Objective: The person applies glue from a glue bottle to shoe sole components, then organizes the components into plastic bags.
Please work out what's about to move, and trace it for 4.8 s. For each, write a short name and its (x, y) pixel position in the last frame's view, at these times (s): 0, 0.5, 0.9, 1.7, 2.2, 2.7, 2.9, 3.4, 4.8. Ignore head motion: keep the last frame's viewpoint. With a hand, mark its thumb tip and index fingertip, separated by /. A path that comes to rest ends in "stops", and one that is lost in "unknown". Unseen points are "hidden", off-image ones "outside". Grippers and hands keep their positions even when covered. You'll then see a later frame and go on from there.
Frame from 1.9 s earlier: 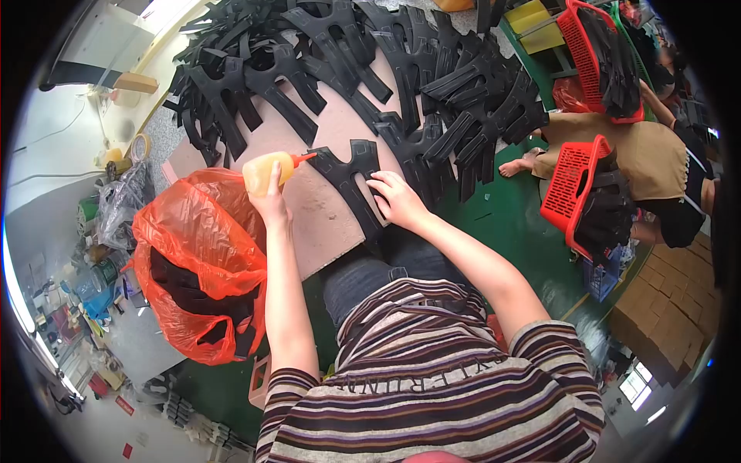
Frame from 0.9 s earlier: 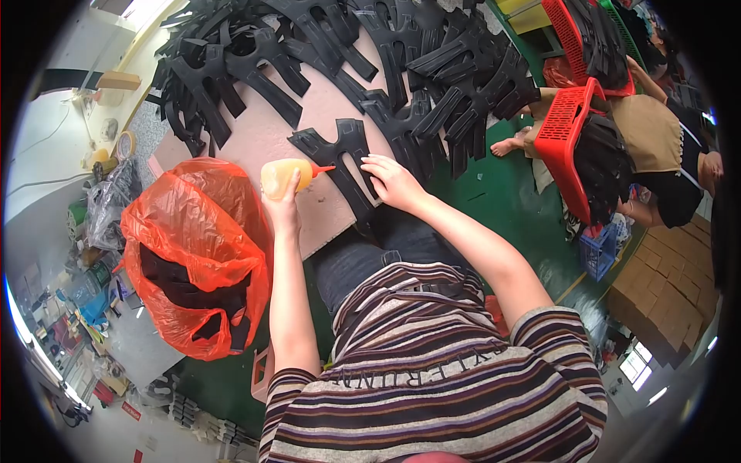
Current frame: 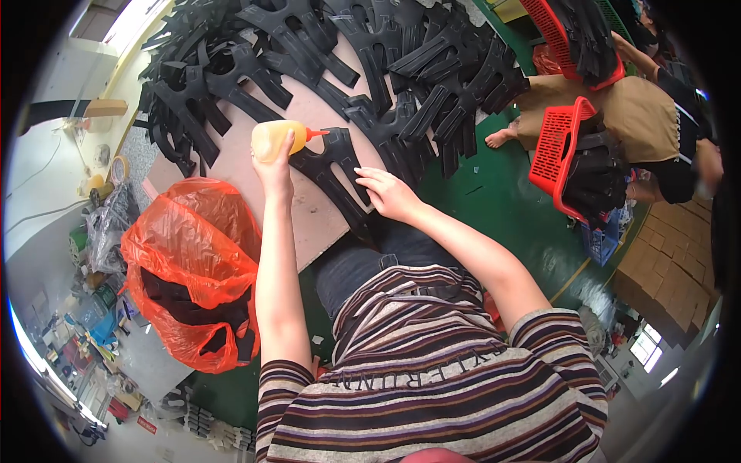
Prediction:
yellow glue bottle with red nozzle: (281, 139) (290, 153) (306, 166) (271, 237) (253, 237) (251, 240) (257, 226) (245, 216) hidden
black H-shaped shoe component: (326, 164) (326, 164) (326, 164) (330, 170) (448, 107) (500, 88) (492, 78) hidden hidden
left hand: (291, 134)/(272, 129) (298, 149)/(284, 141) (316, 163)/(300, 155) (266, 236)/(270, 222) (241, 243)/(249, 225) (241, 243)/(248, 226) (261, 221)/(247, 212) (307, 230)/(270, 217) (401, 308)/(402, 302)
right hand: (371, 190)/(362, 182) (374, 184)/(365, 176) (383, 174)/(373, 164) (334, 162)/(338, 148) (482, 109)/(479, 105) (523, 77)/(525, 77) (517, 78)/(525, 72) (333, 95)/(302, 60) (295, 416)/(292, 413)

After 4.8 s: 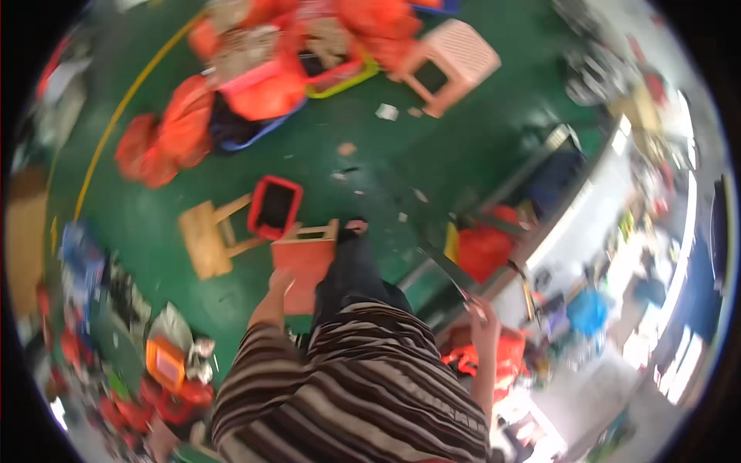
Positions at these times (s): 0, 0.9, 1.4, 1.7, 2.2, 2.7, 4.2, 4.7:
black plastic bag: hidden (573, 164) (573, 164) (573, 164) (573, 164) (570, 165) (575, 163) (565, 147)
large blue plastic crate: hidden (548, 173) (548, 173) (548, 173) (548, 173) (548, 173) (556, 162) (548, 152)
left hand: (291, 274)/(290, 275) (383, 221)/(384, 228) (380, 162)/(380, 171) (411, 109)/(411, 118) (540, 87)/(537, 86) (531, 92)/(529, 93) (532, 116)/(532, 118) (551, 150)/(549, 150)
right hand: (473, 308)/(475, 298) (500, 220)/(495, 223) (510, 173)/(506, 178) (523, 158)/(518, 161) (533, 189)/(529, 189) (554, 196)/(549, 199) (572, 193)/(575, 194) (546, 164)/(548, 163)

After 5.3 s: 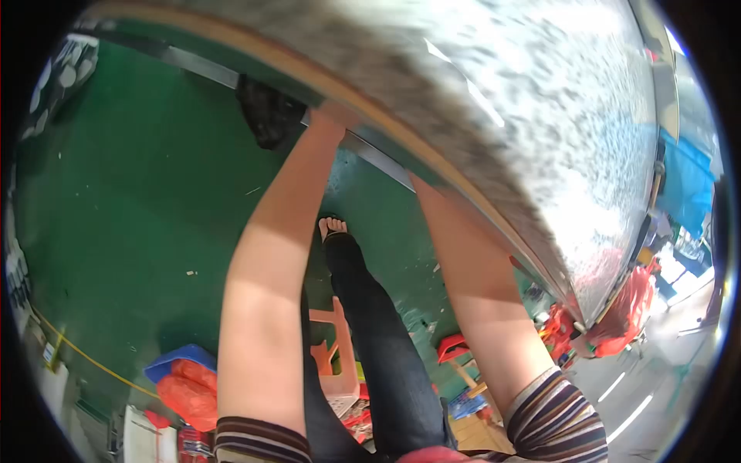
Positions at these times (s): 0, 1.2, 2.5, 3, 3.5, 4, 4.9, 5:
nested orange and lime baskets: hidden (327, 320) (343, 218) (338, 215) (338, 208) (332, 219) (300, 299) (300, 339)
nested green and blue baskets: hidden (338, 294) (350, 199) (365, 223) (359, 203) (343, 203) (339, 222) (343, 259)
black plastic bag: (269, 110) (201, 161) stops
small red plastic bag: hidden (352, 184) (321, 124) (325, 135) (322, 129) (311, 129) (329, 124) (332, 140)
left hand: (355, 68)/(355, 74) (227, 339)/(224, 308) (265, 277)/(256, 259) (260, 274)/(251, 255) (260, 271)/(251, 259) (253, 274)/(246, 257) (193, 308)/(186, 273) (185, 346)/(173, 305)
right hand: (385, 88)/(381, 81) (350, 364)/(327, 357) (352, 234)/(348, 235) (374, 258)/(361, 241) (381, 230)/(375, 241) (407, 213)/(404, 220) (451, 260)/(446, 248) (449, 292)/(443, 276)

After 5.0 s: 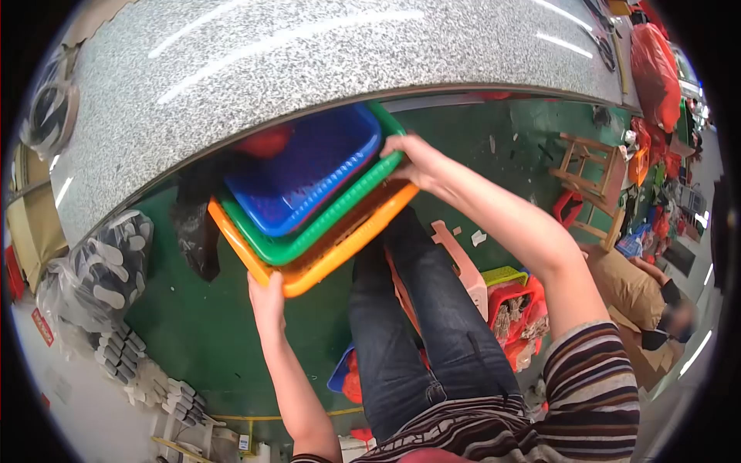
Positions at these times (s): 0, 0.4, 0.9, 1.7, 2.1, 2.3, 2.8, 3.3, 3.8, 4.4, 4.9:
nested orange and lime baskets: (315, 227) (334, 274) (332, 297) (297, 380) (292, 376) (293, 360) (337, 274) (509, 278) (585, 318) (633, 286) (641, 250)
nested green and blue baskets: (307, 177) (323, 229) (315, 226) (276, 157) hidden hidden hidden hidden hidden hidden hidden
black plastic bag: (197, 222) (197, 222) (197, 222) (197, 222) (214, 171) hidden hidden hidden hidden hidden hidden
small red plastic bag: (264, 142) (279, 169) (267, 146) hidden hidden hidden hidden hidden hidden hidden hidden
left hand: (276, 275)/(266, 262) (295, 332)/(284, 319) (302, 343)/(297, 338) (311, 457)/(309, 443) (322, 428)/(317, 419) (311, 413)/(317, 400) (361, 373)/(350, 357) (461, 441)/(438, 408) (368, 225)/(356, 214) (617, 115)/(609, 114) (608, 160)/(604, 162)
right hand: (382, 150)/(379, 145) (397, 219)/(391, 208) (393, 245)/(389, 227) (342, 167)/(338, 165) (257, 105)/(246, 101) (210, 154)/(210, 152) (470, 281)/(464, 270) (469, 383)/(469, 363) (579, 343)/(574, 331) (633, 300)/(628, 290) (638, 260)/(633, 256)

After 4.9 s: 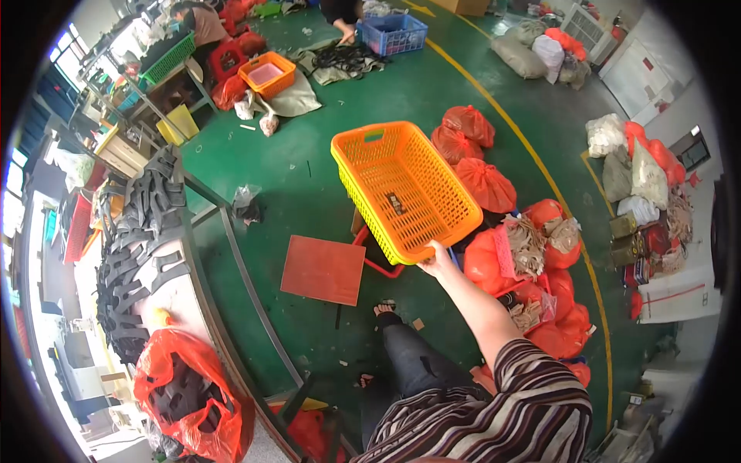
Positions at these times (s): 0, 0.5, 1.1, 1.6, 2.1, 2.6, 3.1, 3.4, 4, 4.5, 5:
nested orange and lime baskets: (404, 190) (367, 165) stops
large red plastic bag of components: (189, 394) (189, 394) (189, 394) (186, 393) (189, 390) (185, 396) (166, 406) (150, 410) (179, 395) stops
stack of black shoe components: hidden hidden (189, 398) (189, 398) (189, 398) (189, 398) (195, 423) (196, 419) (195, 415) (200, 415) (190, 423)
left hand: (359, 435)/(362, 436) (371, 441)/(374, 441) (354, 419)/(355, 418) (209, 405)/(206, 402) (210, 436)/(205, 442) (196, 423)/(201, 420) (195, 452)/(194, 447) (195, 444)/(196, 438) (189, 432)/(191, 430) (193, 430)/(193, 424) (183, 420)/(187, 421)
right hand: (425, 241)/(422, 239) (424, 222)/(420, 223) (405, 285)/(400, 288) (248, 317)/(257, 318) (172, 376)/(156, 364) (175, 393)/(163, 389) (159, 388)/(152, 399) (143, 408)/(136, 410) (162, 381)/(153, 382) (176, 389)/(158, 394) (175, 416)/(167, 417)

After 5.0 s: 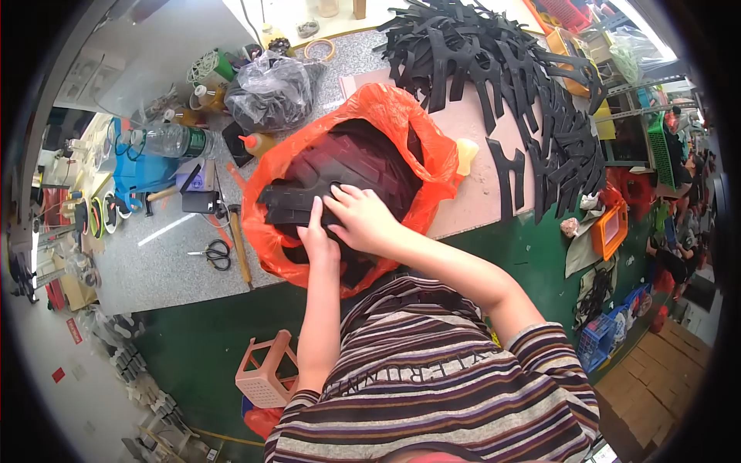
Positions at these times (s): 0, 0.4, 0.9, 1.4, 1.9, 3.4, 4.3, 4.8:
stack of black shoe components: (313, 206) (327, 212) (327, 207) (322, 211) (320, 206) (323, 212) (300, 205) (312, 228)
left hand: (319, 200)/(312, 192) (310, 200)/(309, 193) (309, 201)/(319, 198) (310, 204)/(316, 198) (310, 203)/(313, 198) (307, 205)/(315, 198) (313, 228)/(317, 209) (331, 231)/(326, 205)
right hand: (336, 218)/(330, 194) (367, 197)/(366, 212) (364, 208)/(365, 206) (358, 240)/(350, 239) (347, 235)/(339, 237) (351, 206)/(354, 209) (331, 265)/(343, 162) (365, 307)/(370, 191)

